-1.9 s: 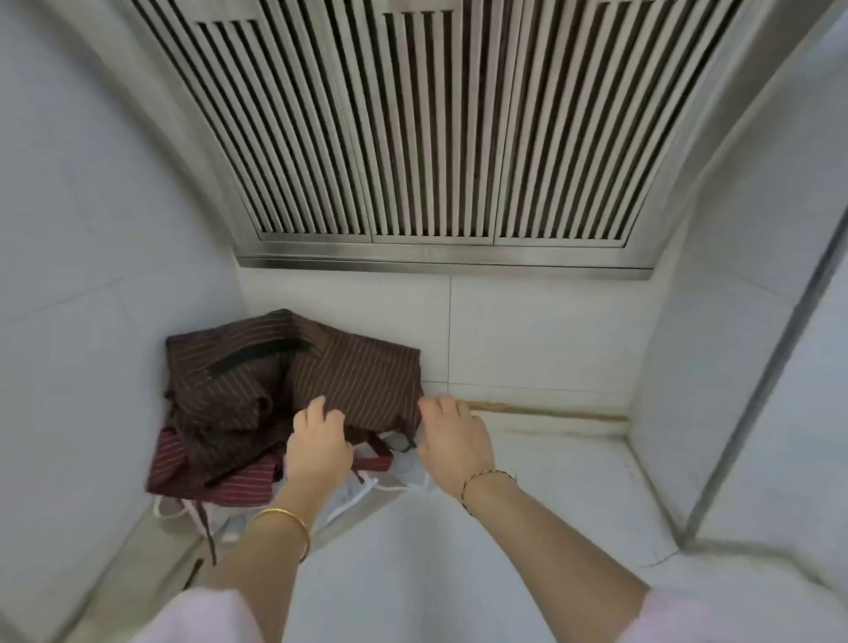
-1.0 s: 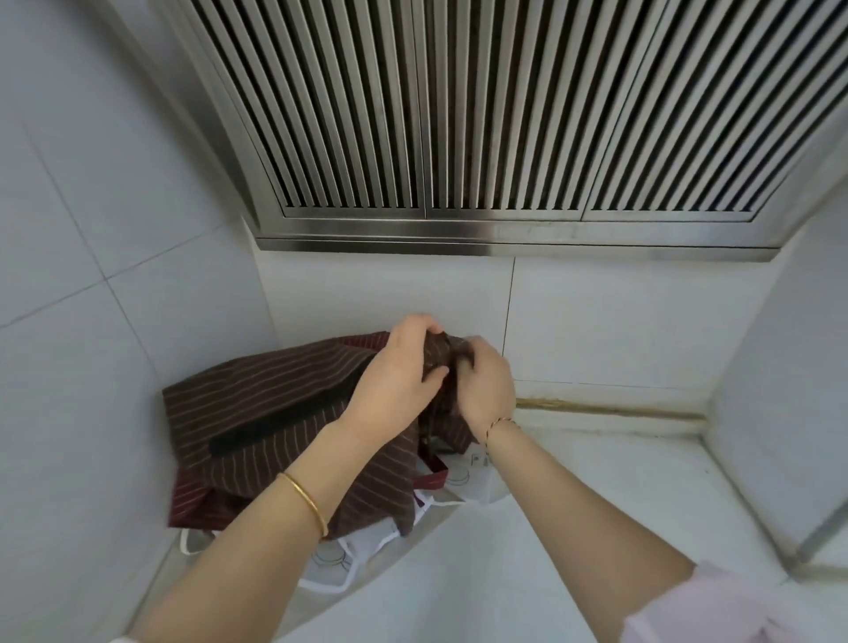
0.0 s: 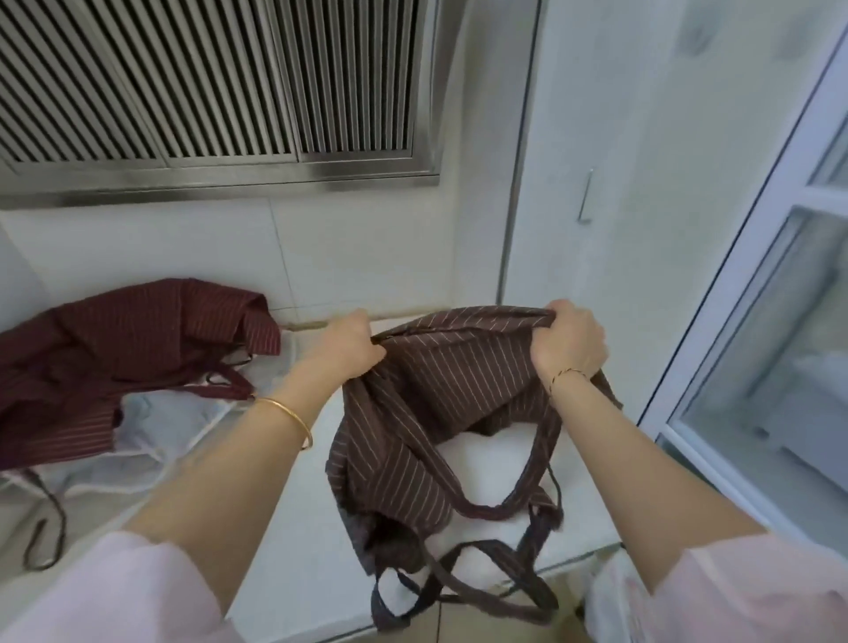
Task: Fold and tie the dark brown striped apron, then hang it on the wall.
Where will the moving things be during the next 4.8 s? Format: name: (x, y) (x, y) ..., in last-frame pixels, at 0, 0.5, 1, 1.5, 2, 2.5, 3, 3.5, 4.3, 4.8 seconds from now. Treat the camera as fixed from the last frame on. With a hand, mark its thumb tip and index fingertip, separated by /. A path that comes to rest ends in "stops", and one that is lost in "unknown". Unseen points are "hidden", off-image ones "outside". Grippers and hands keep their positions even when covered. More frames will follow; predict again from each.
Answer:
dark brown striped apron: (431, 404) (443, 482) (460, 463) (475, 466) (468, 503) (450, 529) outside outside outside (366, 540)
left hand: (378, 344)/(366, 333) (436, 349)/(442, 355) (436, 380)/(431, 388) (481, 371)/(473, 371) (457, 445)/(456, 439) (367, 572)/(390, 560) (413, 528)/(412, 515) (411, 530)/(423, 525) (358, 599)/(341, 594) (252, 384)/(251, 376)
right hand: (552, 325)/(543, 307) (443, 389)/(453, 397) (506, 347)/(500, 383) (517, 346)/(523, 337) (558, 451)/(559, 443) (542, 568)/(533, 569) (583, 524)/(567, 514) (612, 579)/(598, 565) (568, 625)/(566, 595) (395, 424)/(394, 420)

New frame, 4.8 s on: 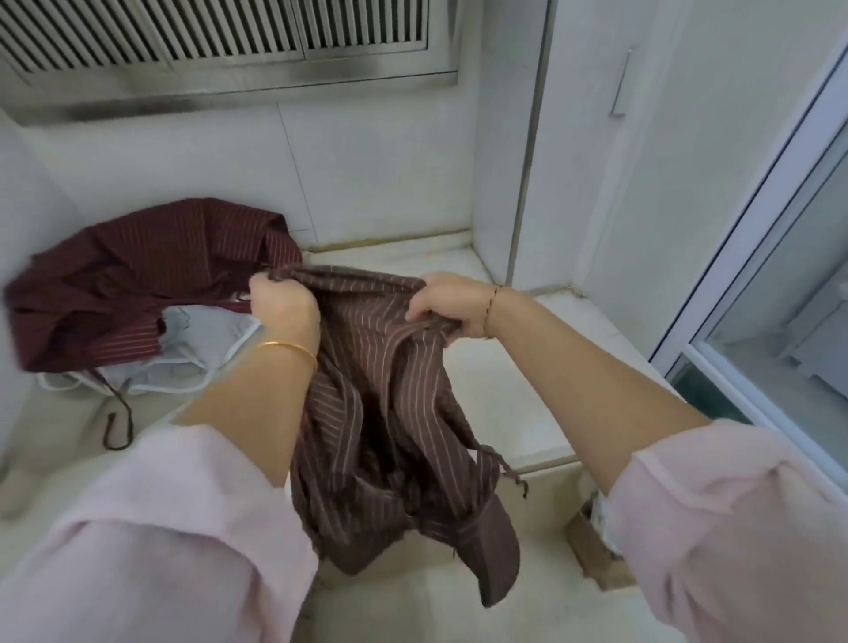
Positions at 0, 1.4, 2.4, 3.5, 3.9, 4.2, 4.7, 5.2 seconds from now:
dark brown striped apron: (387, 418) (391, 392) (392, 357) (381, 382) (379, 366) (371, 368) (385, 364) (379, 371)
left hand: (275, 285)/(274, 280) (347, 367)/(351, 352) (350, 317)/(354, 296) (364, 368)/(365, 325) (386, 325)/(368, 310) (379, 318)/(370, 304) (357, 332)/(342, 321) (388, 359)/(403, 346)
right hand: (410, 318)/(409, 313) (428, 325)/(415, 302) (427, 307)/(435, 293) (452, 317)/(453, 322) (470, 290)/(467, 274) (426, 320)/(424, 303) (412, 333)/(413, 317) (451, 361)/(447, 346)

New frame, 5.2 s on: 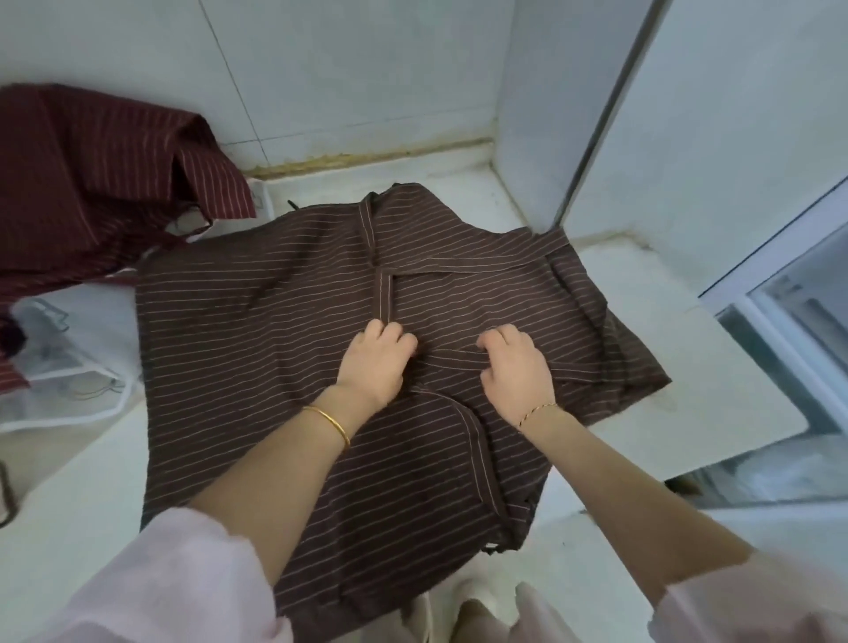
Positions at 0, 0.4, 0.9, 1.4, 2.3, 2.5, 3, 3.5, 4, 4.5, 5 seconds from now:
dark brown striped apron: (384, 378) (385, 391) (401, 400) (395, 403) (403, 412) (413, 411) (409, 403) (414, 400) (417, 433) (368, 339) (402, 363)
left hand: (395, 359)/(416, 337) (427, 368)/(431, 335) (475, 434)/(463, 456) (473, 566)/(460, 494) (504, 478)/(473, 431) (445, 427)/(440, 392) (490, 432)/(468, 432) (388, 438)/(403, 418) (333, 498)/(341, 431) (226, 259)/(223, 232) (325, 347)/(316, 305)
right hand: (487, 361)/(480, 337) (575, 384)/(575, 348) (538, 407)/(519, 385) (521, 514)/(488, 481) (524, 419)/(499, 380) (548, 371)/(520, 348) (552, 342)/(532, 322) (552, 341)/(533, 320) (540, 338)/(525, 324) (445, 225)/(440, 195) (418, 317)/(418, 289)

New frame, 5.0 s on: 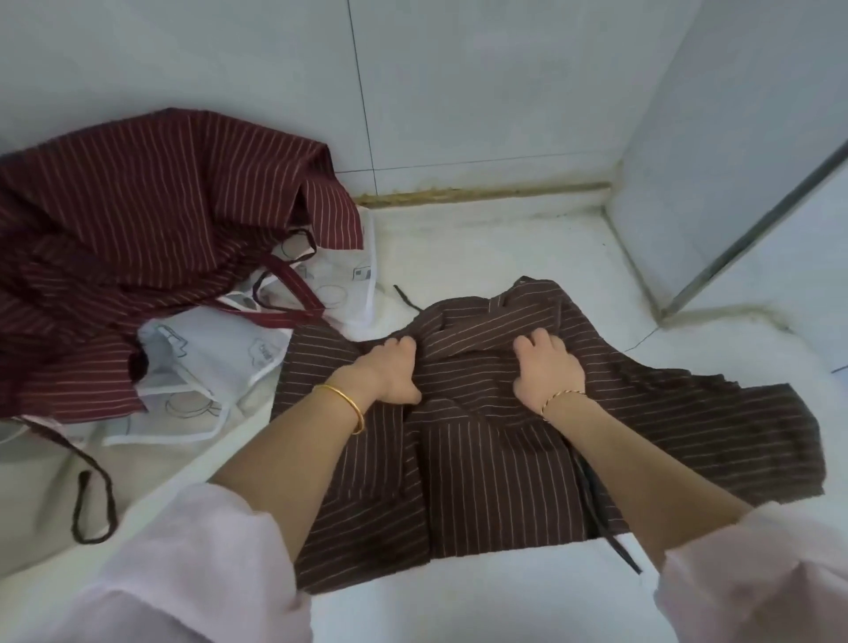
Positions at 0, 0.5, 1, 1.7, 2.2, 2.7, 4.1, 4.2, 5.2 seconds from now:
dark brown striped apron: (497, 424) (511, 447) (514, 428) (548, 434) (545, 474) (487, 458) (449, 449) (451, 451) (503, 474)
left hand: (420, 398)/(411, 347) (354, 413)/(345, 360) (340, 340)/(343, 308) (410, 554)/(412, 523) (368, 489)/(357, 481) (338, 371)/(338, 348) (271, 366)/(275, 344) (314, 347)/(318, 314) (488, 370)/(476, 358)
right hand: (519, 377)/(520, 344) (446, 371)/(446, 350) (477, 360)/(465, 317) (542, 533)/(514, 504) (533, 474)/(526, 474) (425, 355)/(416, 336) (441, 324)/(439, 302) (473, 330)/(474, 303) (542, 265)/(543, 281)

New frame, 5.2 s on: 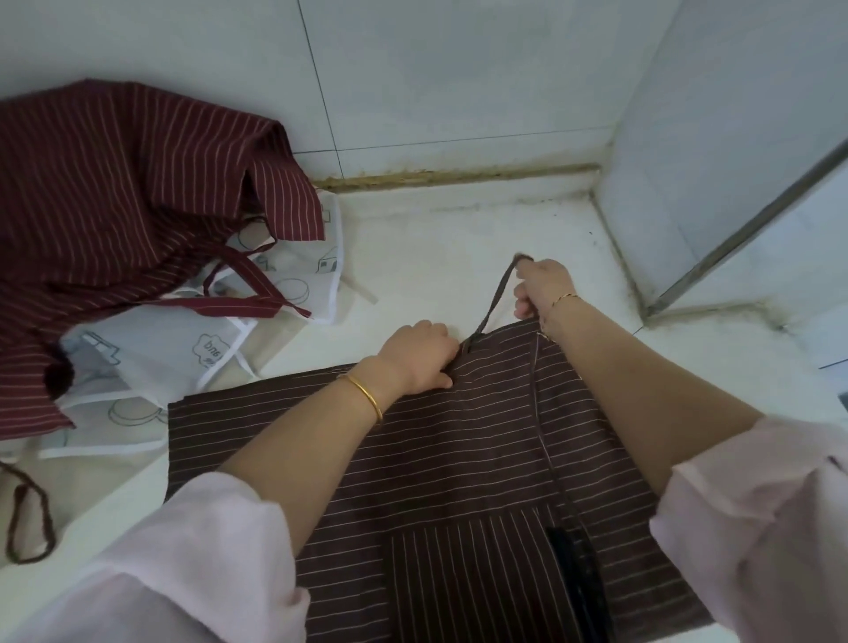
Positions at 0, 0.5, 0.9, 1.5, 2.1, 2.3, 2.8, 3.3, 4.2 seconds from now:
dark brown striped apron: (470, 484) (481, 468) (488, 463) (500, 465) (513, 459) (520, 457) (520, 450) (520, 450) (517, 444)
left hand: (458, 373)/(446, 360) (453, 364)/(454, 357) (479, 341)/(464, 326) (476, 347)/(479, 347) (565, 322)/(545, 315) (550, 320)/(548, 316) (549, 302)/(540, 307) (525, 312)/(551, 294) (534, 319)/(540, 315)
right hand: (519, 259)/(520, 276) (518, 237)/(501, 204) (524, 338)/(558, 362) (567, 193)/(537, 209) (574, 330)/(565, 332) (562, 333)/(565, 320) (562, 342)/(564, 336) (583, 313)/(578, 330) (576, 324)/(572, 277)

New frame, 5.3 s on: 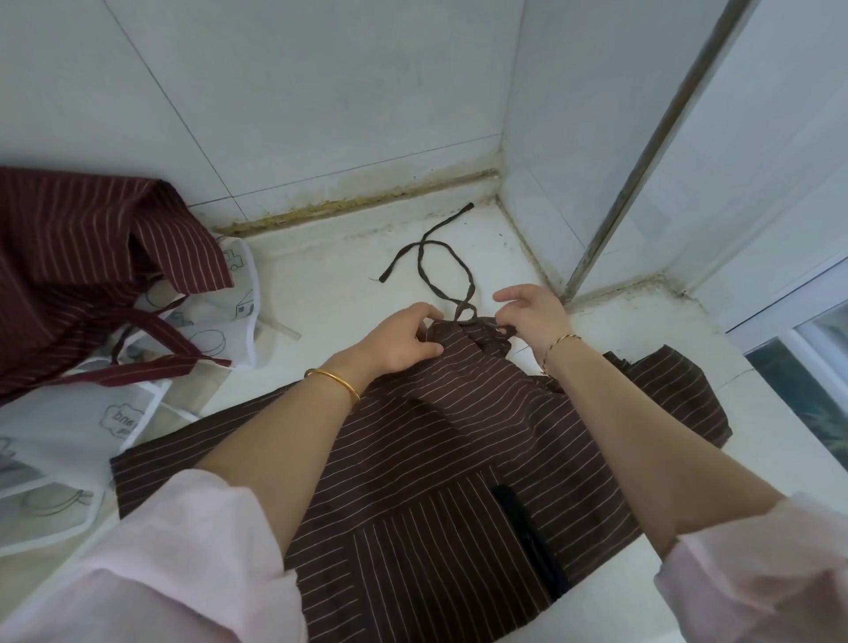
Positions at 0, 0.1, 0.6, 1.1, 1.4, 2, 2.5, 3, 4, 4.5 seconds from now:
left hand: (443, 345)/(442, 320) (440, 338)/(438, 325) (458, 323)/(457, 316) (447, 307)/(473, 299) (443, 322)/(478, 316) (466, 315)/(469, 301) (447, 281)/(459, 299) (415, 272)/(425, 261) (437, 327)/(445, 310) (446, 313)/(439, 348)
right hand: (501, 320)/(495, 299) (501, 323)/(491, 298) (481, 294)/(497, 325) (481, 297)/(471, 289) (489, 296)/(487, 280) (480, 302)/(466, 287) (491, 300)/(499, 298) (467, 315)/(470, 322) (509, 317)/(505, 329) (482, 303)/(484, 303)

